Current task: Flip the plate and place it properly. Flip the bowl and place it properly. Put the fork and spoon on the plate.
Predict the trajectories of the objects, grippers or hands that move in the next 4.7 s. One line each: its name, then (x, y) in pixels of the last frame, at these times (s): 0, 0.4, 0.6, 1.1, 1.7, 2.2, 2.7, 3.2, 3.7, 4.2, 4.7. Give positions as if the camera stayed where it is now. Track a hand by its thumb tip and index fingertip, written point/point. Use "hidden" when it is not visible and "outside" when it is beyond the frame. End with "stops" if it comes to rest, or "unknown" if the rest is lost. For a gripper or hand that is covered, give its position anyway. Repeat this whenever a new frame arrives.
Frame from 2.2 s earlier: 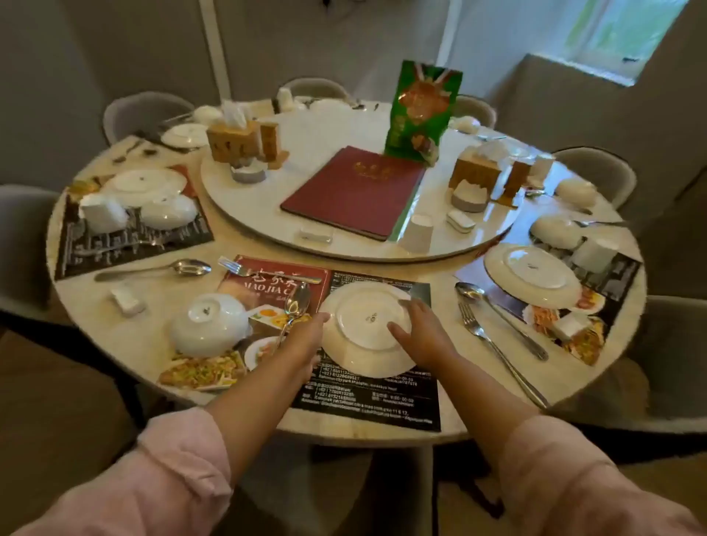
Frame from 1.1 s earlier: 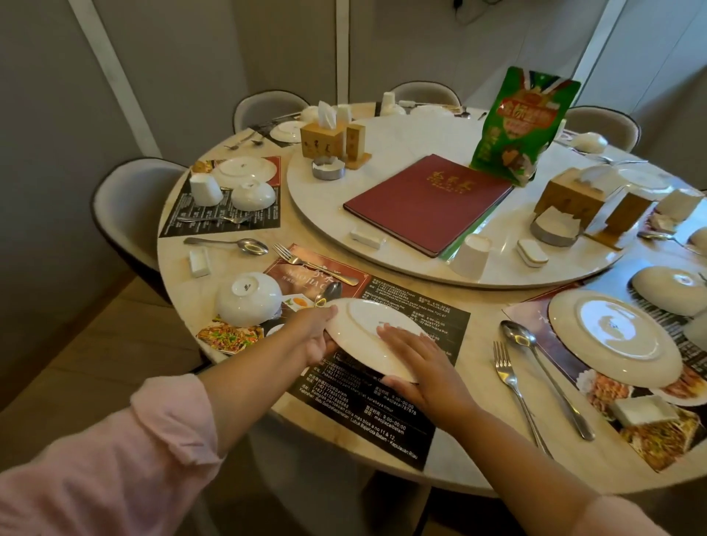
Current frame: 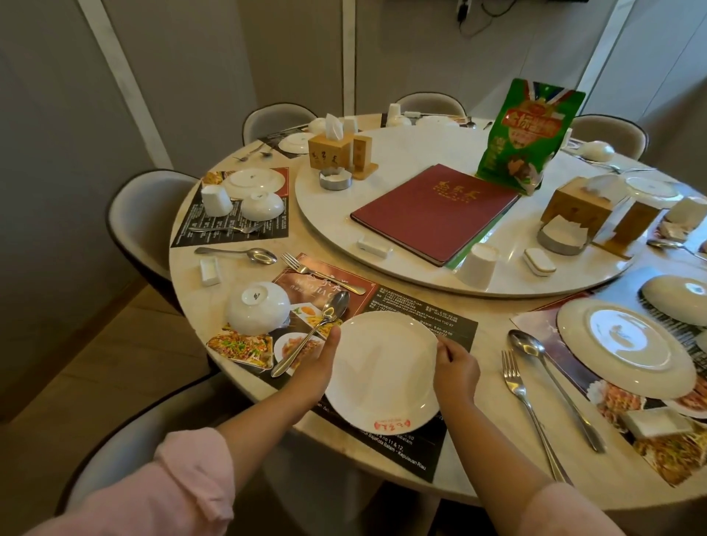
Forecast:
small white bowl: (257, 307) (257, 307) (262, 306) (260, 311) (282, 304) (277, 308) (259, 300) stops
metal fork: (320, 275) (320, 275) (320, 275) (320, 275) (320, 275) (327, 278) (351, 268) (435, 355) (392, 374) (370, 359) (370, 359)
metal spoon: (312, 333) (312, 333) (312, 333) (312, 333) (312, 333) (312, 333) (312, 333) (317, 325) (315, 329) (386, 372) (398, 381)
left hand: (337, 327)/(328, 330) (305, 321)/(300, 315) (239, 287)/(243, 284) (238, 278)/(251, 281) (245, 282)/(259, 277) (240, 282)/(253, 279) (253, 273)/(256, 246) (309, 327)/(318, 313) (310, 327)/(313, 328) (387, 373)/(387, 371) (403, 384)/(393, 380)
right hand: (442, 345)/(439, 334) (385, 323)/(388, 305) (282, 334)/(289, 294) (235, 332)/(258, 274) (286, 266)/(288, 283) (309, 261)/(313, 266) (326, 262)/(329, 262) (395, 330)/(389, 332) (362, 354)/(367, 362) (449, 364)/(453, 361) (449, 384)/(451, 380)

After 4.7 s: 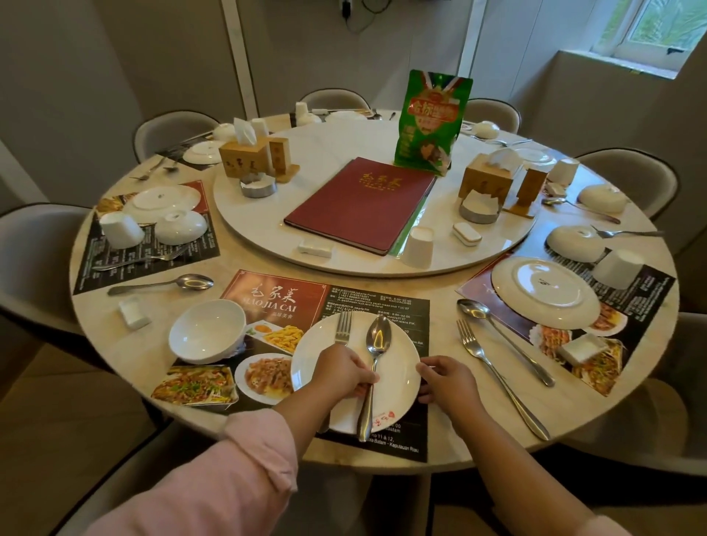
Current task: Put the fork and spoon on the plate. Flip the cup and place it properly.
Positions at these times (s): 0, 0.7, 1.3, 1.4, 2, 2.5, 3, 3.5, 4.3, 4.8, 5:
white plate with red logo: (357, 371) (333, 360) (304, 353) (301, 354) (314, 350) stops
small white bowl: (208, 332) (213, 329) (241, 286) stops
metal spoon: (372, 376) (323, 351) stops
small white cup: (418, 246) (418, 246) (418, 246) (418, 246) (418, 246) (418, 246) (414, 243) (416, 237) (427, 292) (414, 297) (412, 298)
white ceramic chopstick rest: (315, 248) (315, 248) (315, 248) (315, 248) (315, 248) (315, 248) (323, 251) (343, 269) (376, 300) (362, 310) (361, 311)
left hand: (378, 377)/(368, 376) (189, 346)/(180, 338) (223, 302)/(215, 287) (224, 300)/(217, 287) (274, 334)/(245, 310) (349, 345)/(337, 312) (325, 265)/(329, 239) (324, 247)/(327, 244) (389, 300)/(388, 280) (359, 306)/(365, 289) (360, 303)/(365, 288)
right hand: (419, 364)/(419, 360) (391, 354)/(393, 351) (365, 349)/(368, 343) (362, 350)/(366, 345) (376, 338)/(380, 327) (402, 311)/(405, 295) (412, 264)/(410, 226) (405, 239)/(420, 223) (419, 303)/(423, 276) (407, 311)/(411, 278) (406, 312)/(410, 279)

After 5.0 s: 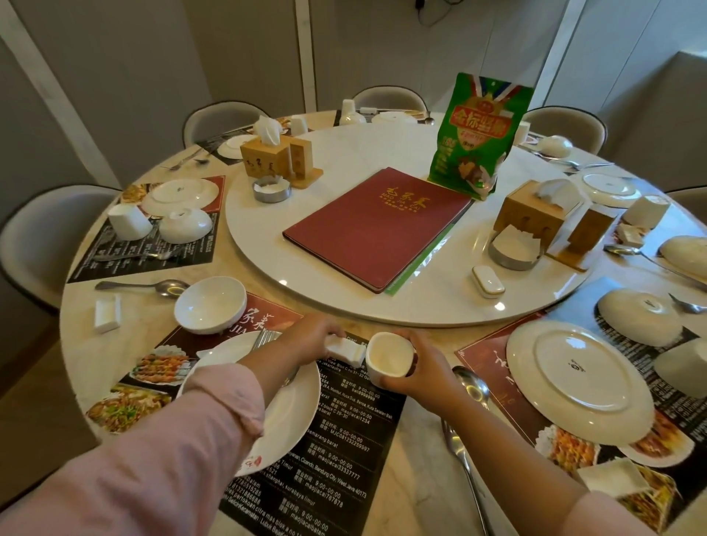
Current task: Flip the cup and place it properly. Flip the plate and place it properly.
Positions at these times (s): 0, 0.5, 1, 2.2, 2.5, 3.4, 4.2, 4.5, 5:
white plate with red logo: (579, 381) (579, 381) (579, 381) (567, 378) (568, 377) (625, 337) (586, 379) (581, 382) (593, 382)
left hand: (332, 349)/(345, 331) (343, 373)/(346, 337) outside (528, 350)/(501, 351) (533, 348)/(517, 354) (551, 299)/(554, 329) (550, 329)/(537, 351) (559, 333)/(540, 360) (633, 408)/(587, 382)
right hand: (374, 378)/(390, 335) (401, 381)/(417, 344) outside (580, 369)/(585, 336) (585, 369)/(588, 335) outside/(692, 301) (641, 343)/(634, 337) (633, 352)/(626, 346) (674, 360)/(660, 336)

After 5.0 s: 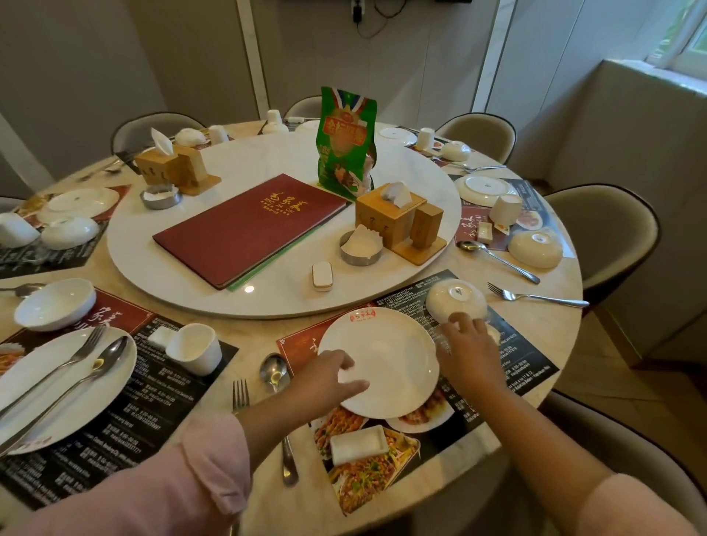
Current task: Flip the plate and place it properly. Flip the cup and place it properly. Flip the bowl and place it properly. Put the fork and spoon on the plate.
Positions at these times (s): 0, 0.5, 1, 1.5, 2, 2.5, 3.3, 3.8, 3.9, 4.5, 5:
small white cup: (490, 335) (468, 346) (482, 340) (477, 357) stops
left hand: (370, 380)/(356, 360) (381, 446)/(369, 422) (370, 460)/(361, 426) (353, 460)/(344, 428) (420, 292)/(417, 300) (455, 264)/(460, 278) (439, 251)/(440, 269) (438, 254)/(432, 272) (434, 257)/(420, 274) (297, 383)/(287, 378) (229, 454)/(211, 460)
right hand: (435, 339)/(435, 319) (459, 357)/(476, 319) (468, 343)/(497, 323) (461, 369)/(492, 341) (495, 291)/(511, 277) (447, 329)/(453, 274) (479, 270)/(474, 285) (482, 275)/(482, 287) (491, 281)/(491, 287) (377, 346)/(372, 336) (270, 400)/(281, 406)

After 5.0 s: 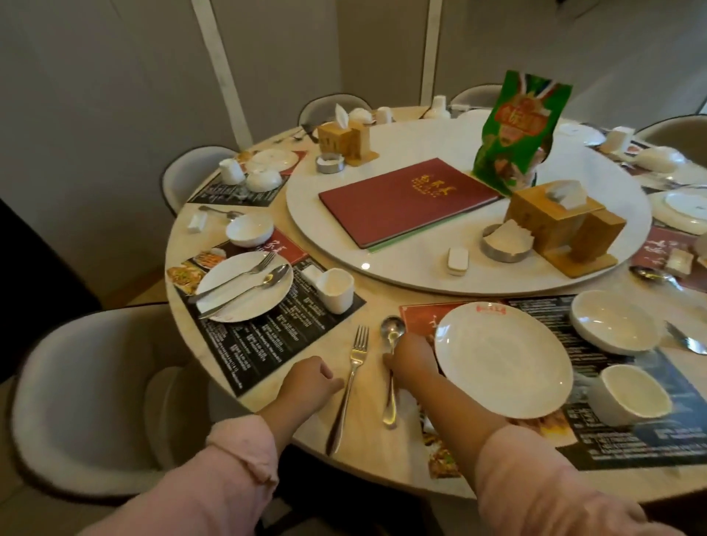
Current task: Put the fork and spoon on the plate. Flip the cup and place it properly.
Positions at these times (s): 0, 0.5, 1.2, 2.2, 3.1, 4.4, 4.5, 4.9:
white plate with red logo: (504, 359) (504, 359) (504, 359) (500, 360) (526, 378) (535, 381) stops
small white cup: (627, 396) (627, 396) (627, 396) (622, 387) (684, 386) (700, 391) stops
white ceramic chopstick rest: (454, 425) (454, 425) (454, 425) (454, 425) (454, 425) (420, 362) (392, 339) (352, 315)
small white bowl: (614, 322) (614, 322) (614, 322) (614, 322) (614, 322) (513, 291) (470, 298) (428, 317)
metal spoon: (391, 370) (509, 336) (533, 358) (601, 370) stops
metal fork: (347, 389) (351, 387) (426, 364) (528, 377) stops
left hand: (346, 380)/(333, 378) (357, 387)/(348, 390) (431, 350)/(425, 351) (477, 338)/(463, 337) (468, 350)/(469, 336) (427, 379)/(418, 355) (400, 354)/(390, 338) (357, 328)/(343, 312)
right hand: (386, 352)/(394, 361) (522, 338)/(515, 340) (529, 341)/(528, 344) (591, 391)/(623, 351) (659, 362)/(706, 350) (539, 298)/(539, 302) (496, 303)/(496, 308) (448, 318)/(456, 321)

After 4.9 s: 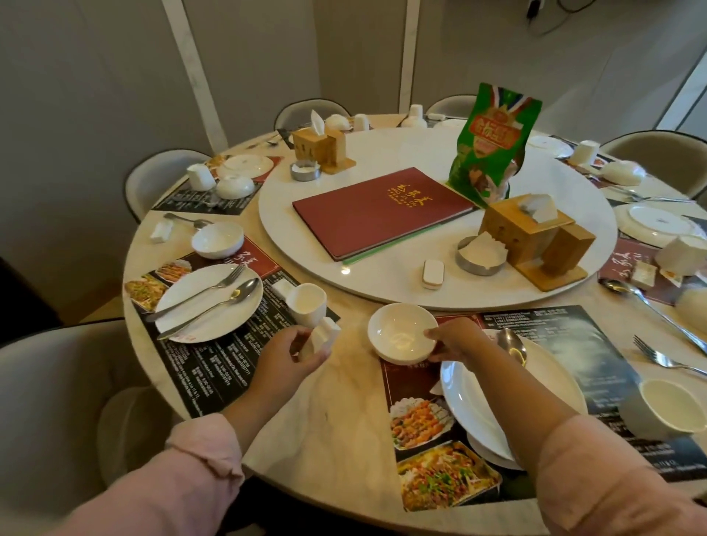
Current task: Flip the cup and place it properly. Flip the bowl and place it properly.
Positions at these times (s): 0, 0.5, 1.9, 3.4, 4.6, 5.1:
small white cup: (663, 410) (663, 410) (594, 302) (591, 313) stops
white ceramic chopstick rest: (323, 336) (340, 328) (552, 321) (542, 325) stops
left hand: (328, 350)/(314, 332) (348, 342)/(337, 326) (548, 330)/(534, 313) (609, 412)/(575, 359) outside outside
right hand: (423, 336)/(431, 338) (423, 330)/(432, 333) (578, 301)/(603, 274) (627, 401)/(616, 364) outside outside

